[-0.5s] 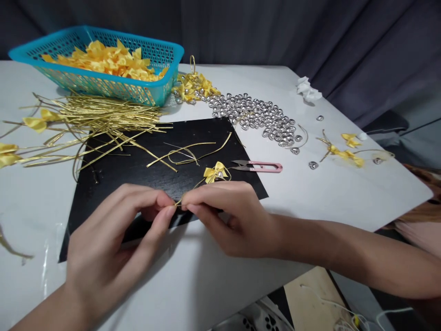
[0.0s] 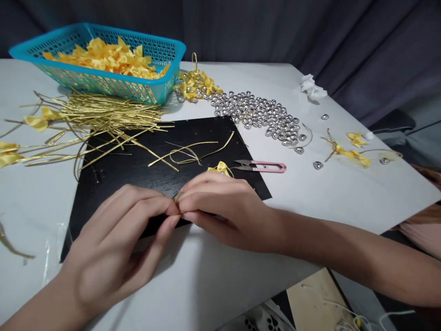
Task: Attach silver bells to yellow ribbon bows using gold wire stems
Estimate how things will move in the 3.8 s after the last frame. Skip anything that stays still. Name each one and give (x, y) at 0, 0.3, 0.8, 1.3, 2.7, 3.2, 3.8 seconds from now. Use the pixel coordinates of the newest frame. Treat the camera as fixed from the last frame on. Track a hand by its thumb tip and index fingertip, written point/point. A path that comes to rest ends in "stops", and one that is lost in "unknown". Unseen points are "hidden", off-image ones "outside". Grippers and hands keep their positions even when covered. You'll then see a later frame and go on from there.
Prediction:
yellow ribbon bow with bell and gold wire: (220, 169) (220, 170) (219, 170) (221, 167) (219, 166) (205, 182) (205, 181)
left hand: (168, 213)/(179, 213) (173, 212)/(183, 210) (172, 213)/(182, 214) (179, 208)/(183, 209) (181, 210)/(183, 214) (181, 210)/(183, 215) (175, 202)/(173, 204)
right hand: (185, 214)/(181, 221) (181, 213)/(184, 221) (183, 211)/(188, 222) (184, 199)/(185, 204) (189, 192)/(192, 198) (193, 170)/(201, 173) (207, 147)/(215, 158)

